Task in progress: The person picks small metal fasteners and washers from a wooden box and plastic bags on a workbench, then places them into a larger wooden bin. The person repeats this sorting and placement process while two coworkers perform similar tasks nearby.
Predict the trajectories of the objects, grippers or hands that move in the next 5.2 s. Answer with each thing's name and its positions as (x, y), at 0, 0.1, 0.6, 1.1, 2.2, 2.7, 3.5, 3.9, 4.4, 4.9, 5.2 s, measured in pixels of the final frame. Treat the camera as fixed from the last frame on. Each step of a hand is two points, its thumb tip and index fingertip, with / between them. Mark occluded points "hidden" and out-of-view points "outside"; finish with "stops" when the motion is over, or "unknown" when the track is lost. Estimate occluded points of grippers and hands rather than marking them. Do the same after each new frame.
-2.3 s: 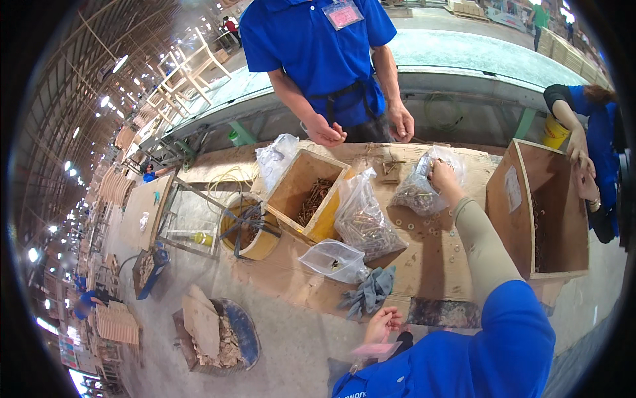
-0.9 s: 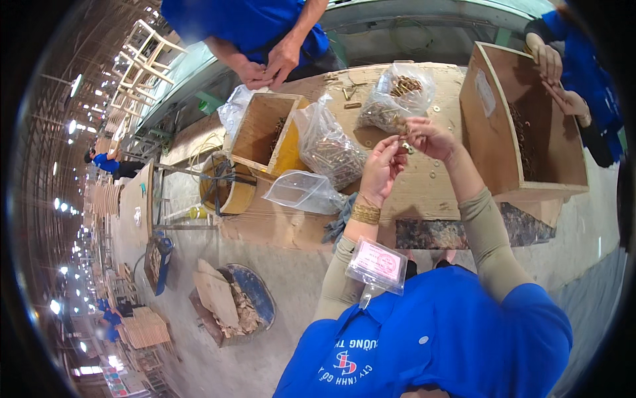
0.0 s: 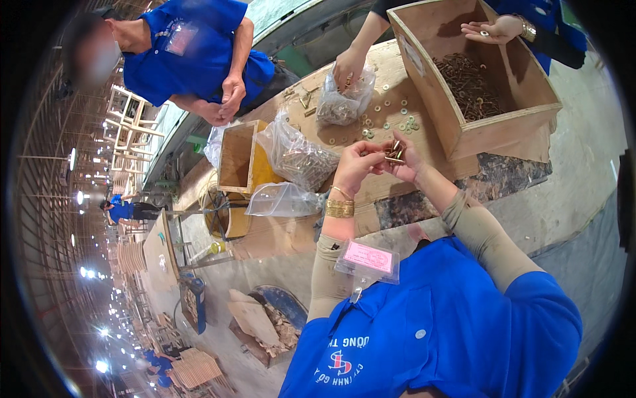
handful of brass screws: (396, 153) (398, 152) (405, 163) (416, 162) (501, 67) (503, 74) (504, 76) (467, 49) (459, 49) (481, 56) (498, 63)
handful of metal washers: (379, 156) (378, 155) (388, 160) (392, 154) (483, 75) (487, 83) (471, 79) hidden hidden hidden (482, 68)
left hand: (383, 153)/(381, 150) (376, 150)/(377, 148) (392, 157)/(388, 159) (393, 149)/(396, 151) (480, 68)/(482, 70) (497, 76)/(497, 84) (491, 77)/(486, 85) (450, 69)/(436, 63) (439, 74)/(444, 78) (441, 66)/(453, 63) (487, 74)/(495, 71)
right hand: (393, 133)/(387, 145) (398, 131)/(391, 142) (393, 161)/(398, 170) (405, 166)/(407, 171) (492, 65)/(491, 70) (498, 60)/(494, 65) (503, 61)/(493, 57) (472, 34)/(464, 31) (463, 37)/(463, 43) (465, 53)/(459, 49) (494, 67)/(494, 68)

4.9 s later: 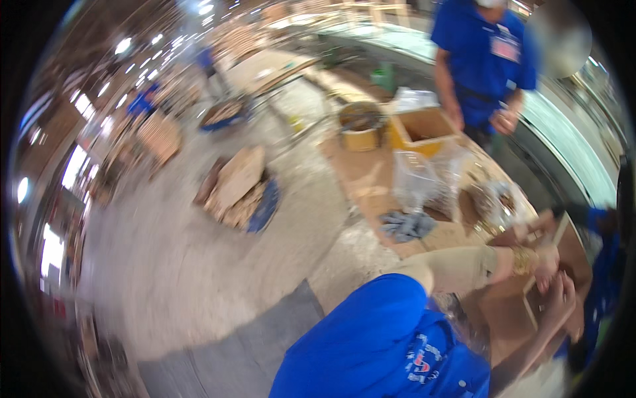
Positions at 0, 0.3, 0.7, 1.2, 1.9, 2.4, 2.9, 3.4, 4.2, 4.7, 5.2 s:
handful of brass screws: (561, 291) (561, 303) (559, 318) (534, 328) (458, 316) (461, 316) (460, 324) (462, 324) (463, 333) (468, 334) (543, 304)
handful of metal washers: hidden (556, 294) (554, 307) hidden hidden hidden hidden hidden hidden hidden hidden
handful of metal washers: hidden hidden hidden hidden hidden hidden hidden (487, 260) (491, 264) (494, 262) (539, 259)
left hand: (548, 267)/(552, 274) (553, 298)/(556, 303) (553, 303)/(557, 306) (525, 224)/(528, 226) (491, 269)/(493, 251) (491, 263)/(496, 259) (486, 259)/(487, 254) (494, 261)/(490, 258) (497, 263)/(496, 261) (501, 262)/(498, 260) (538, 255)/(542, 257)
right hand: (560, 279)/(561, 275) (559, 301)/(558, 301) (564, 312)/(560, 312) (541, 324)/(540, 320) (465, 304)/(459, 307) (467, 306)/(462, 307) (469, 314)/(464, 315) (468, 314)/(463, 316) (470, 323)/(466, 324) (477, 322)/(472, 317) (544, 294)/(540, 290)

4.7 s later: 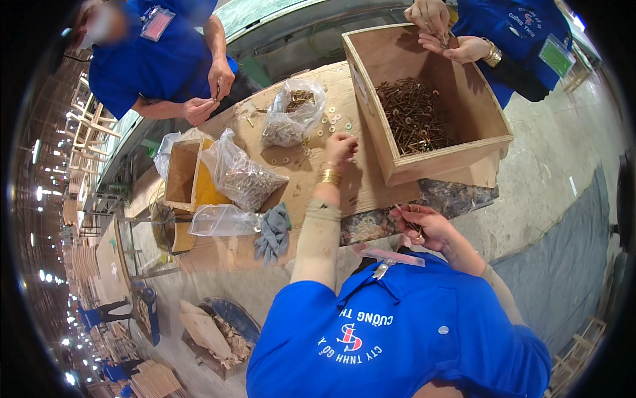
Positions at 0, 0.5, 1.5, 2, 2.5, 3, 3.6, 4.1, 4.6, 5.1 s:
handful of brass screws: (413, 227) (429, 133) (422, 102) (458, 75) (440, 73) (449, 90) (442, 107) stops
handful of metal washers: (352, 146) (363, 114) (381, 106) (412, 96) (413, 92) (420, 96) (424, 99) (422, 102) (425, 101) (422, 111)
left hand: (357, 137)/(353, 139) (357, 115)/(363, 108) (382, 105)/(385, 103) (410, 95)/(413, 92) (408, 93)/(412, 89) (418, 95)/(421, 93) (413, 95)/(420, 94) (422, 93)/(428, 97) (427, 96)/(432, 94) (422, 100)/(425, 102)
right hand: (406, 212)/(397, 215) (415, 128)/(407, 129) (414, 95)/(413, 98) (445, 81)/(446, 85) (429, 84)/(439, 87) (443, 78)/(438, 84) (439, 96)/(434, 98) (438, 103)/(439, 106) (438, 90)/(434, 93) (448, 103)/(445, 104)

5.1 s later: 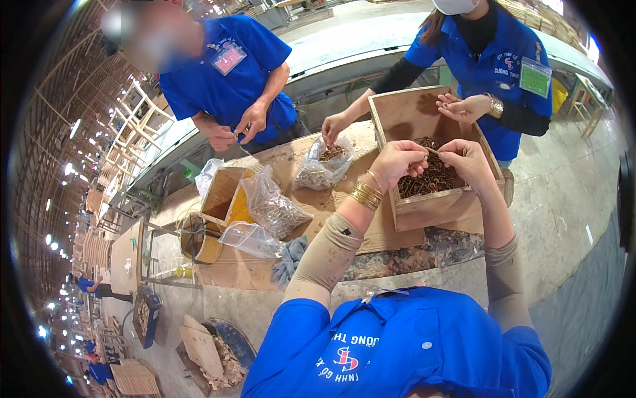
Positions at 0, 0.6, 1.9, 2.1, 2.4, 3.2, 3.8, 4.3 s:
handful of brass screws: (437, 154) (439, 151) (452, 159) (443, 160) (446, 153) hidden hidden (428, 141)
handful of metal washers: (423, 162) (427, 158) (433, 163) (427, 160) hidden hidden hidden (411, 150)
left hand: (423, 153)/(426, 155) (424, 160)/(429, 156) (433, 163)/(434, 165) (430, 157)/(433, 161) (430, 157)/(433, 157) (389, 149)/(390, 153) (408, 139)/(408, 140) (408, 148)/(413, 145)
right hand: (443, 154)/(442, 155) (440, 153)/(439, 152) (448, 151)/(445, 149) (441, 153)/(437, 151) (437, 145)/(433, 147) (407, 125)/(402, 118) (435, 128)/(428, 122) (428, 136)/(424, 132)

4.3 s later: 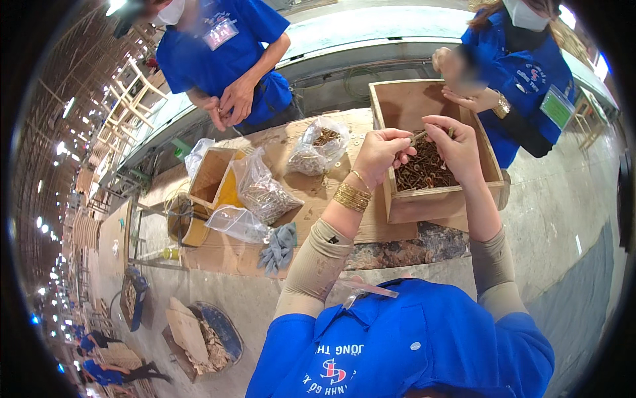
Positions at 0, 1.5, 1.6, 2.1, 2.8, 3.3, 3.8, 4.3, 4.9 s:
handful of brass screws: (429, 133) (435, 151) (430, 147) (425, 140) (441, 148) (436, 127) (428, 139) (426, 143) hidden
left hand: (408, 139)/(413, 136) (410, 148)/(410, 143) (406, 150)/(406, 146) (407, 151)/(406, 147) (411, 147)/(415, 143) (417, 125)/(424, 141) (409, 146)/(416, 137) (415, 155)/(424, 136) (423, 145)/(432, 127)
right hand: (430, 129)/(426, 124) (429, 147)/(429, 150) (424, 145)/(425, 148) (421, 135)/(418, 138) (438, 131)/(427, 127) (452, 121)/(444, 116) (432, 140)/(428, 141) (424, 148)/(423, 147) (442, 132)/(433, 132)

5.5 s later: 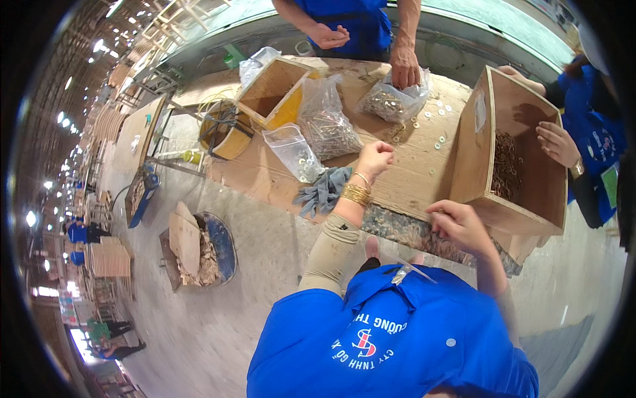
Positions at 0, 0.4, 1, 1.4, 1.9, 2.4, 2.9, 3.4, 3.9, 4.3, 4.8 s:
clear plastic bag of washers: (294, 153) (294, 153) (294, 153) (294, 153) (294, 153) (294, 153) (294, 153) (294, 153) (292, 150) (327, 140) (407, 139)
left hand: (391, 153)/(393, 150) (419, 136)/(422, 132) (417, 128)/(417, 128) (419, 129)/(418, 127) (440, 139)/(439, 135) (433, 150)/(433, 147) (428, 172)/(431, 170) (434, 172)/(432, 169) (401, 199)/(402, 196) (352, 192)/(364, 195) (389, 158)/(398, 160)
right hand: (437, 217)/(429, 214) (420, 214)/(418, 212) (424, 232)/(421, 231) (432, 238)/(430, 234) (438, 240)/(438, 236) (441, 243)/(440, 240) (440, 240)/(438, 238) (411, 195)/(405, 196) (314, 165)/(318, 164) (353, 154)/(352, 159) (435, 143)/(431, 148)

